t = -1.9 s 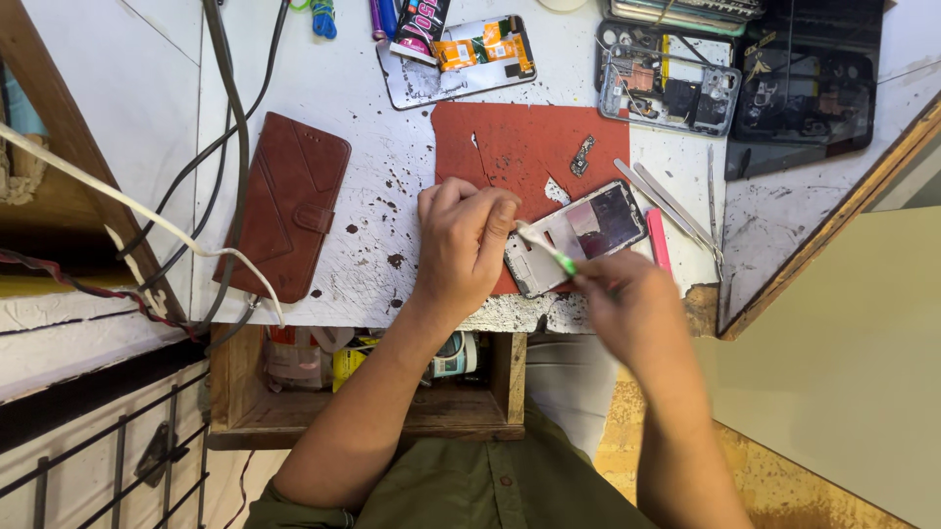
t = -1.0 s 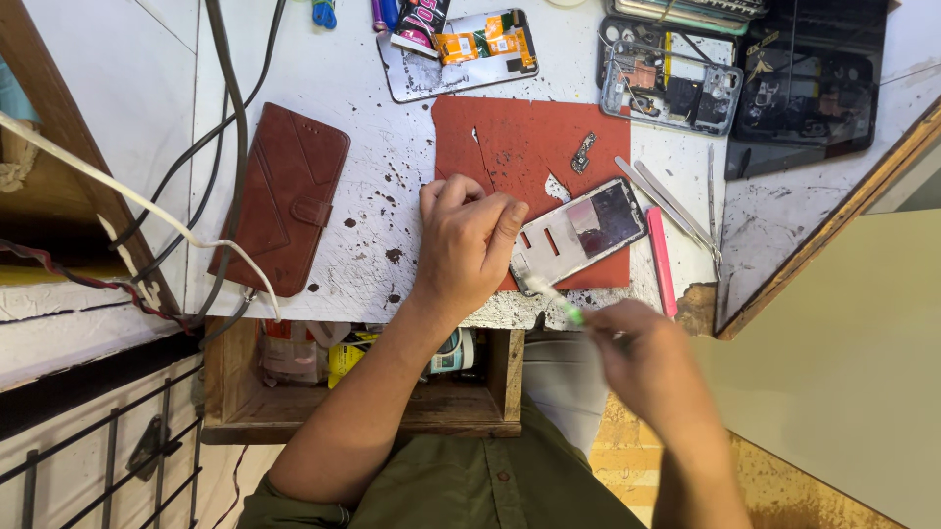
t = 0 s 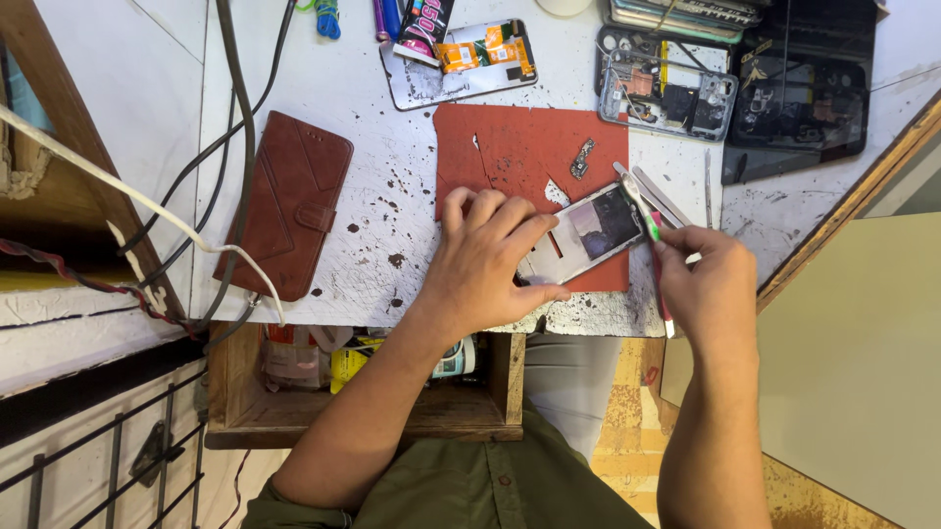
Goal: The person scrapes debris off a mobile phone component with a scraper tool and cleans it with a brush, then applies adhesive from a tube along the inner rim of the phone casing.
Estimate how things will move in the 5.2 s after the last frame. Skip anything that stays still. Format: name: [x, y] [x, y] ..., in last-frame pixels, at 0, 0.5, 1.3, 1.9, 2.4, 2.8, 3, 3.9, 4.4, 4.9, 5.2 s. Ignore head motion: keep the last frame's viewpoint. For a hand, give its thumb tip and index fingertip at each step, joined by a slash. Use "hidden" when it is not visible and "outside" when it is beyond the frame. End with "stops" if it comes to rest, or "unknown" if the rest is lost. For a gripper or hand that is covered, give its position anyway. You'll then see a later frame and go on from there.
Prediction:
green and white toothbrush: [654, 232] [606, 307] [697, 244] stops
pink utility knife: [660, 270] [660, 270] [660, 270] [733, 322] [609, 349] [624, 360] [653, 349] [668, 338] [702, 320] [701, 312] [732, 284]
left hand: [562, 297]/[550, 222] [558, 255]/[550, 202] [500, 200]/[503, 180] [494, 191]/[493, 180] [494, 191]/[494, 183] [493, 191]/[493, 183] [488, 188]/[489, 180] [463, 187]/[472, 173] [602, 374]/[616, 357] [443, 251]/[412, 204] [327, 249]/[290, 193]
right hand: [661, 242]/[667, 232] [620, 326]/[617, 310] [675, 276]/[688, 256] [701, 306]/[716, 311] [597, 338]/[608, 349] [607, 346]/[621, 359] [634, 342]/[654, 351] [671, 330]/[681, 344] [730, 324]/[702, 312] [720, 305]/[698, 303] [734, 274]/[731, 279]

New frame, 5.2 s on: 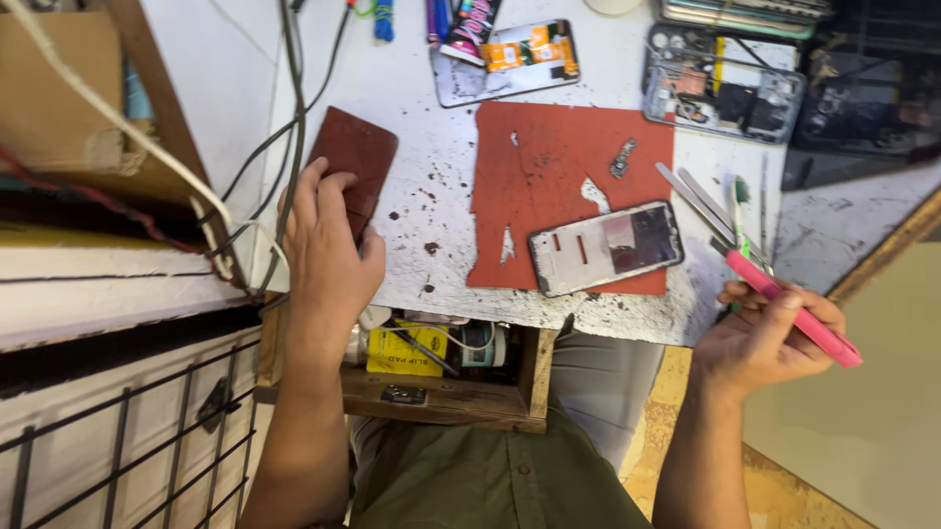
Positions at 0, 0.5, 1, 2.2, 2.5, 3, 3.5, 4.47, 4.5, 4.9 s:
pink utility knife: [790, 306] [785, 309] [784, 308] [780, 305] [800, 316] [803, 325] [755, 298] [676, 230] stops
silver and black phone frame: [606, 248] [606, 248] [606, 248] [606, 248] [606, 248] [609, 248] [589, 250] [579, 249] stops
phone in brown leather flip case: [347, 179] [345, 179] [317, 164] [313, 176] [313, 164] [327, 178] stops
left hand: [373, 231]/[344, 175] [376, 200]/[326, 136] [353, 177]/[299, 131] [320, 157]/[312, 172] [372, 181]/[348, 177] [579, 302]/[572, 203] [519, 226]/[535, 200] [553, 251]/[541, 236] stops
right hand: [793, 295]/[789, 301] [787, 294]/[783, 301] [788, 294]/[784, 302] [784, 295]/[784, 297] [821, 315]/[811, 306] [786, 307]/[793, 305] [725, 288]/[724, 279] [596, 230]/[617, 222] stops

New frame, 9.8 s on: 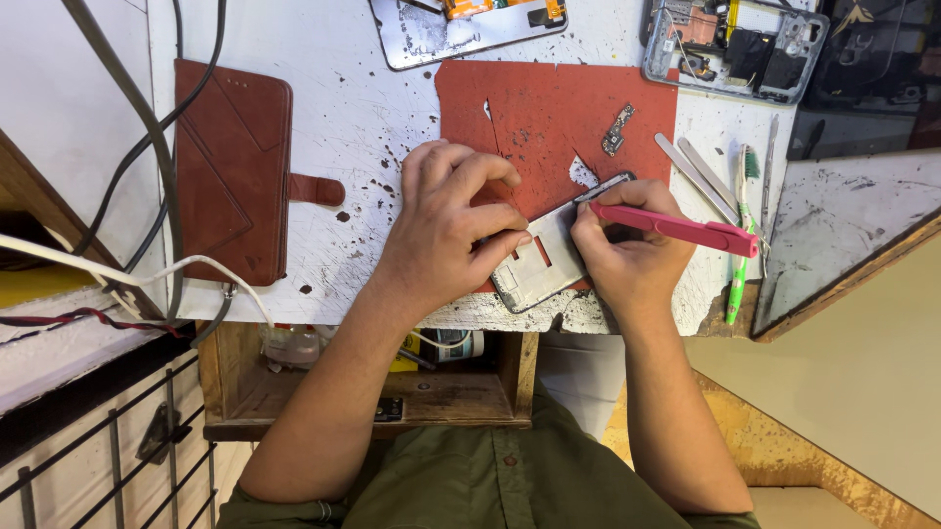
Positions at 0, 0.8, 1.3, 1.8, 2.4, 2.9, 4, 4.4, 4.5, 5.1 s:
pink utility knife: [673, 226] [664, 297] [721, 304] [695, 265] [666, 314] [664, 306] [660, 308] [661, 308] [659, 308] [669, 304]
silver and black phone frame: [560, 244] [571, 243] [577, 241] [546, 243] [546, 224] stops
left hand: [526, 243]/[509, 237] [534, 251]/[523, 244] [558, 303]/[563, 195] [511, 278]/[554, 185] [531, 294]/[545, 229] stops
right hand: [584, 207]/[608, 208] [573, 272]/[585, 264] [668, 260]/[677, 252] [634, 232]/[642, 219] [613, 257]/[627, 252] [610, 252]/[626, 252] [611, 252]/[628, 260] stops

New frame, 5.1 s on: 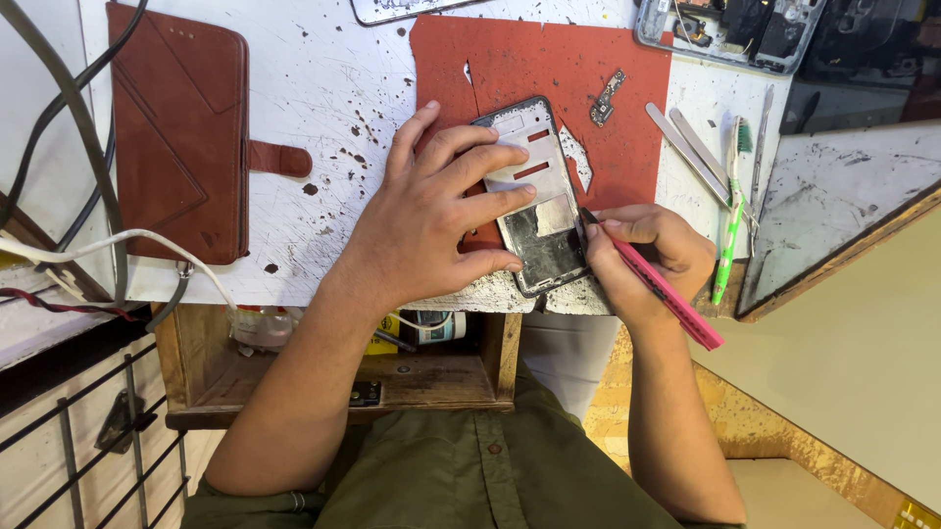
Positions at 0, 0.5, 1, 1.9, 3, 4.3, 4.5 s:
pink utility knife: [656, 282] [659, 285] [657, 284] [643, 294] [640, 297] [656, 291] [658, 286]

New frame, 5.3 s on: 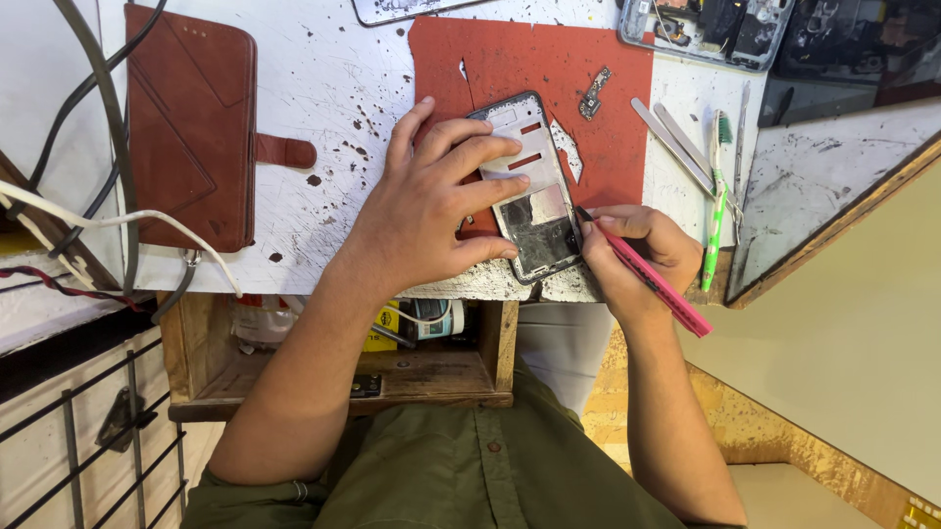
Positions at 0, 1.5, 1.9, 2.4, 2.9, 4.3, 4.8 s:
right hand: [594, 225]/[608, 228] [592, 228]/[607, 230] [593, 226]/[608, 230] [594, 227]/[613, 232] [591, 225]/[610, 236] [600, 224]/[614, 224] [608, 210]/[620, 205]

